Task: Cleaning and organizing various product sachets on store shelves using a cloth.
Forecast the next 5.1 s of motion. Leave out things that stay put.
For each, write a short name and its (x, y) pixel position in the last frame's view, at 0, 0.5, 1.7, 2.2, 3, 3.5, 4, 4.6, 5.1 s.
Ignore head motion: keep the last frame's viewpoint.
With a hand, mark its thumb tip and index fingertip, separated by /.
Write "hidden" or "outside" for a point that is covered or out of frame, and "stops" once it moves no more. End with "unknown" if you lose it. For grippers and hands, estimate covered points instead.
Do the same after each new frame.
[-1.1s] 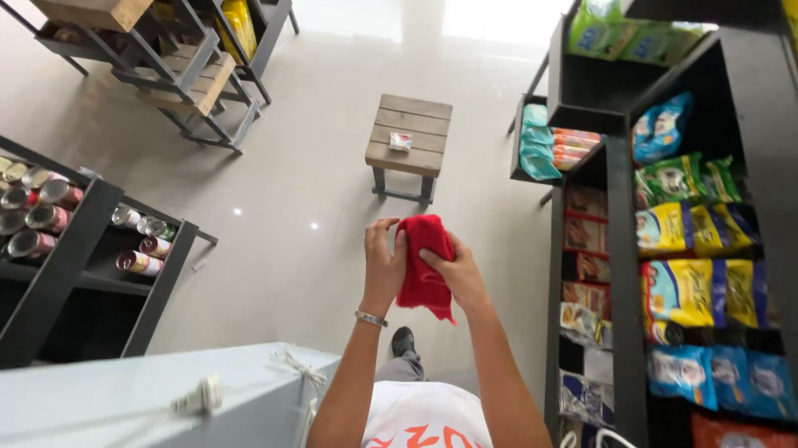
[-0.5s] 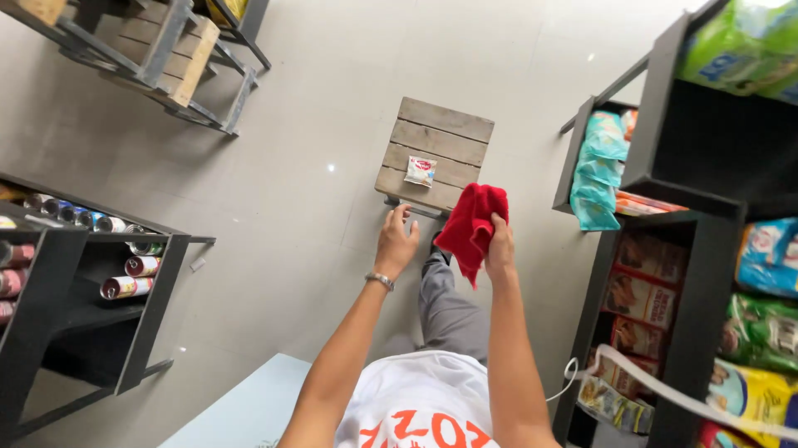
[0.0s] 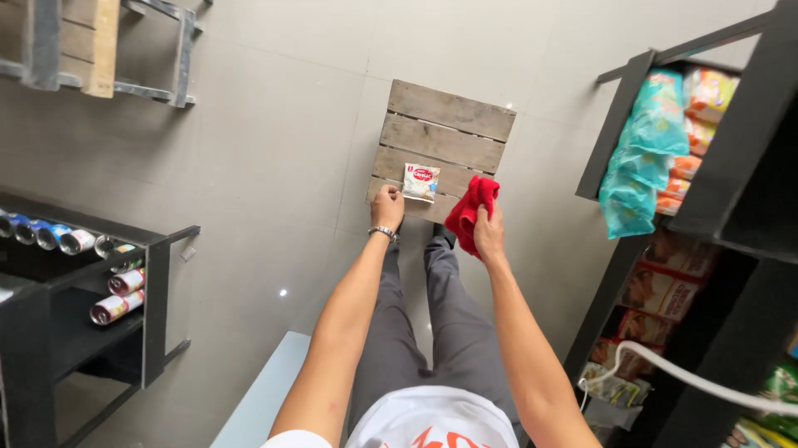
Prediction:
red cloth: (471, 212) (459, 193) outside outside outside outside outside outside outside
white and red Cerelac sachet: (420, 182) (439, 185) outside outside outside outside outside outside outside
left hand: (399, 191)/(396, 189) (440, 193)/(429, 188) outside outside outside outside outside outside outside
right hand: (483, 204)/(485, 197) (456, 192)/(464, 187) outside outside outside outside outside outside outside

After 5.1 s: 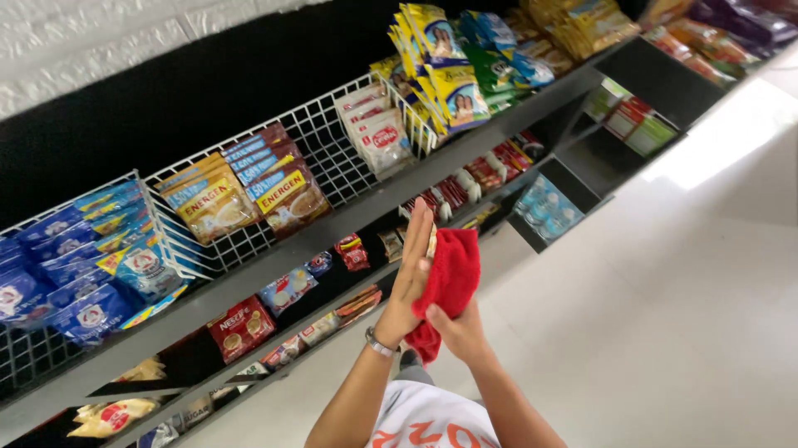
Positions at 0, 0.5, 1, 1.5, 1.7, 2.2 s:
red cloth: (450, 280) (458, 191) (470, 189) (481, 214) (484, 252) (433, 317)
white and red Cerelac sachet: (431, 241) (386, 174) (385, 146) stops
left hand: (426, 263)/(426, 213) (377, 186)/(367, 182) (376, 156)/(351, 145) (404, 194)/(388, 178) (403, 263)/(392, 250) (405, 322)/(396, 311)
right hand: (431, 303)/(439, 268) (452, 198)/(457, 182) (469, 191)/(466, 176) (478, 209)/(474, 196) (478, 243)/(474, 232) (425, 320)/(420, 308)

